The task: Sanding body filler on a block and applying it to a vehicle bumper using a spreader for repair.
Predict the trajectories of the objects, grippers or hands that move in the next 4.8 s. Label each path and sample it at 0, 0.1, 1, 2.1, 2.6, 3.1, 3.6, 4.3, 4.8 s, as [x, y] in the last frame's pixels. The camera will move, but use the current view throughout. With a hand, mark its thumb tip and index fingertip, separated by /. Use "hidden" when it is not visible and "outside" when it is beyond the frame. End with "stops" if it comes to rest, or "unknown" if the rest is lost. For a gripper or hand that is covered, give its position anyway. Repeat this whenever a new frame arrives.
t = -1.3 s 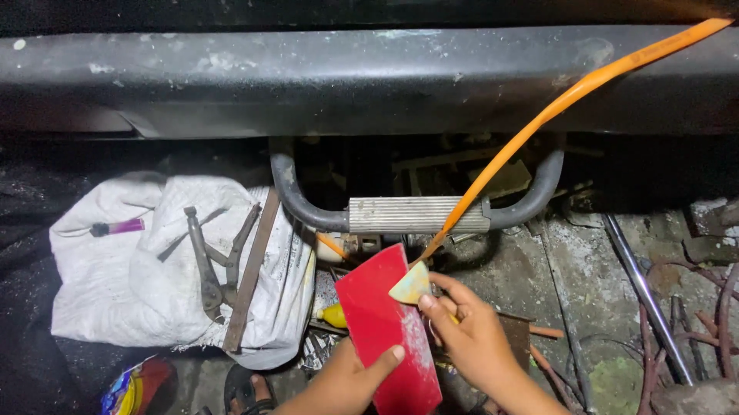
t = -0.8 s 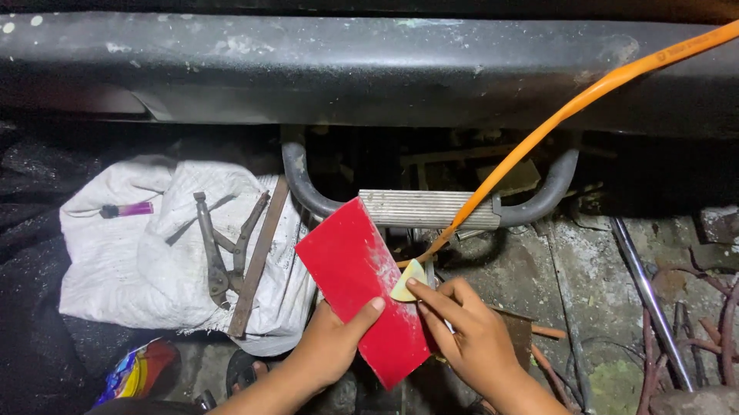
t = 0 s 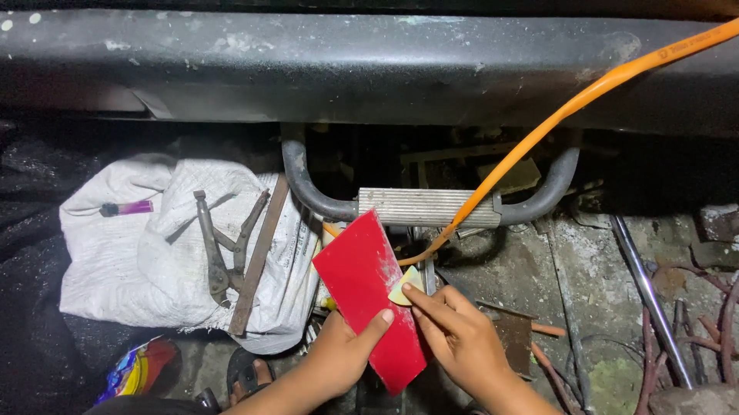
red rectangular sanding block: [369, 301] [370, 303] [412, 356] [360, 283] [378, 304] [398, 328] [351, 272] stops
pale yellow wedge-shaped spreader: [406, 287] [405, 288] [408, 270] [409, 289] [408, 293] [427, 273] [408, 279] stops
left hand: [389, 311]/[397, 306] [389, 311]/[397, 310] [426, 381]/[424, 389] [381, 299]/[388, 290] [394, 317]/[404, 308] [410, 345]/[408, 349] [367, 281]/[371, 272] [365, 282]/[365, 269] [370, 288]/[372, 277]
right hand: [421, 317]/[406, 288] [419, 317]/[406, 288] [423, 300]/[411, 270] [420, 299]/[416, 287] [422, 302]/[416, 291] [439, 287]/[435, 280] [430, 310]/[418, 284] stops

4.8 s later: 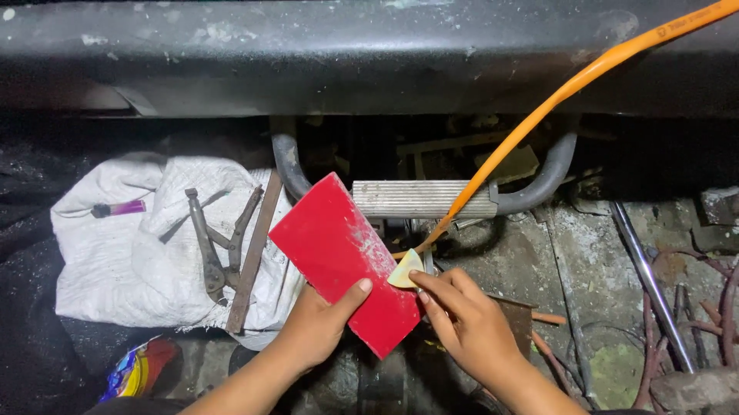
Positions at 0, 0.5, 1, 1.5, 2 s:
red rectangular sanding block: [345, 265] [355, 279] [359, 284] [363, 289] [367, 293]
left hand: [366, 282]/[369, 270] [374, 295]/[380, 286] [379, 298]/[384, 288] [381, 301]/[386, 292] [385, 306]/[393, 298]

